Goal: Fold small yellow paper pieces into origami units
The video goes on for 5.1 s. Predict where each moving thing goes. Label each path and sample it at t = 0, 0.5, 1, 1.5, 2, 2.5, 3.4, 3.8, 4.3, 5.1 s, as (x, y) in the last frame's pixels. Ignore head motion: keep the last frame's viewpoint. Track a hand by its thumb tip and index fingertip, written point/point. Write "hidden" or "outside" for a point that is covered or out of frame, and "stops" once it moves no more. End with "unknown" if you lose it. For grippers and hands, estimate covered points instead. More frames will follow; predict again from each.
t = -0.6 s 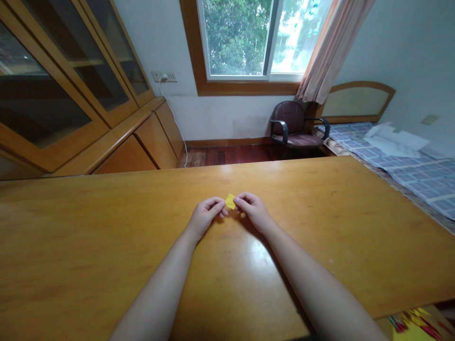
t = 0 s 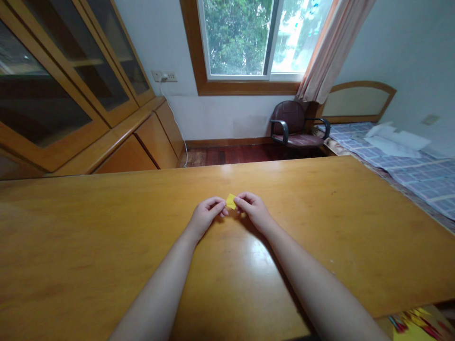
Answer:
left hand: (226, 204)/(226, 209) (225, 203)/(226, 209) (226, 203)/(226, 210) (226, 204)/(226, 210) (226, 204)/(226, 209) (225, 203)/(226, 209) (224, 201)/(224, 200) (225, 202)/(227, 201) (225, 201)/(220, 194) (226, 201)/(226, 198)
right hand: (235, 199)/(236, 205) (235, 199)/(237, 205) (236, 199)/(237, 204) (236, 199)/(237, 205) (236, 199)/(236, 205) (235, 200)/(236, 205) (234, 202)/(233, 195) (234, 204)/(233, 200) (231, 208)/(229, 204) (233, 204)/(232, 204)

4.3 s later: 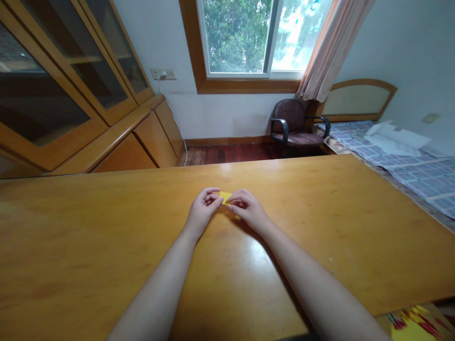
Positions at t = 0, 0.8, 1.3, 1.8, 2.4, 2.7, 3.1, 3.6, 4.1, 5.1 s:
left hand: (224, 200)/(219, 192) (225, 200)/(225, 197) (226, 202)/(226, 204) (223, 200)/(223, 205) (225, 205)/(224, 212) stops
right hand: (230, 207)/(228, 203) (232, 203)/(231, 203) (233, 200)/(232, 199) (232, 200)/(233, 205) (236, 196)/(238, 202) stops

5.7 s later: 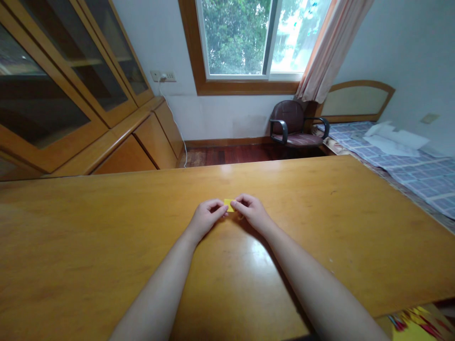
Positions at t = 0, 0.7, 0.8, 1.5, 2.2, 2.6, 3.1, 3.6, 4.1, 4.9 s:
small yellow folded paper: (229, 205) (229, 207) (229, 208) (231, 209) (227, 203) (226, 206) (229, 209) (227, 223) stops
left hand: (228, 208)/(226, 214) (230, 210)/(228, 217) (230, 210)/(227, 218) (230, 211)/(227, 218) (227, 208)/(225, 216) (226, 205)/(225, 210) (228, 210)/(226, 216) (225, 224)/(224, 231) stops
right hand: (232, 203)/(235, 208) (231, 206)/(233, 210) (231, 205)/(233, 211) (233, 203)/(236, 213) (232, 203)/(233, 209) (231, 204)/(232, 212) (234, 206)/(235, 213) (235, 215)/(235, 224) (231, 221)/(232, 226) (230, 221)/(231, 225)

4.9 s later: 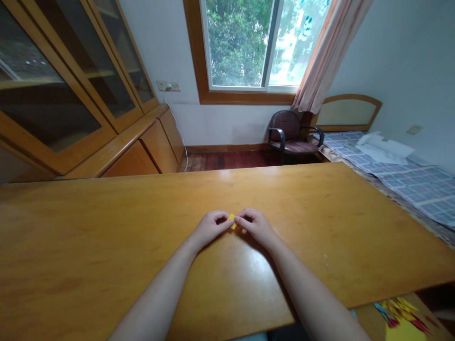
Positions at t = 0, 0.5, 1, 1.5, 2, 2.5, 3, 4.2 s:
left hand: (234, 221)/(231, 227) (234, 224)/(229, 231) (229, 216)/(228, 222) (229, 215)/(228, 221) (226, 212)/(225, 218) (227, 214)/(227, 220) (228, 216)/(228, 222) (233, 220)/(232, 223)

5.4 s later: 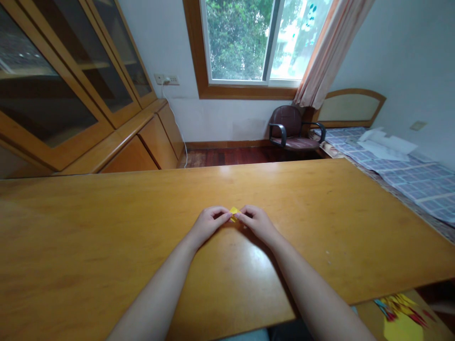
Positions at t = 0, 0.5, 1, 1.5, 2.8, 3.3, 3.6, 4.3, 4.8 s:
right hand: (235, 215)/(239, 222) (237, 215)/(238, 210) (237, 218)/(232, 217) (236, 216)/(235, 219) (240, 214)/(238, 217) stops

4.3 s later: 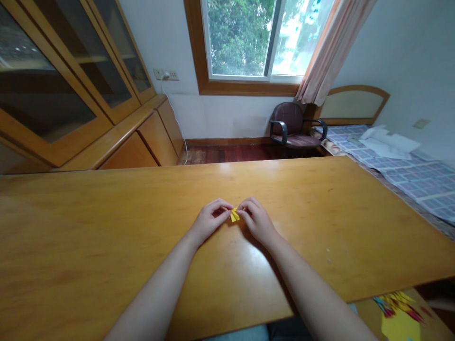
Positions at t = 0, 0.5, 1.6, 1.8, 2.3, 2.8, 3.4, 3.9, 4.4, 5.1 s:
small yellow folded paper: (235, 215) (235, 215) (233, 219) (233, 220) (231, 212) (233, 210) stops

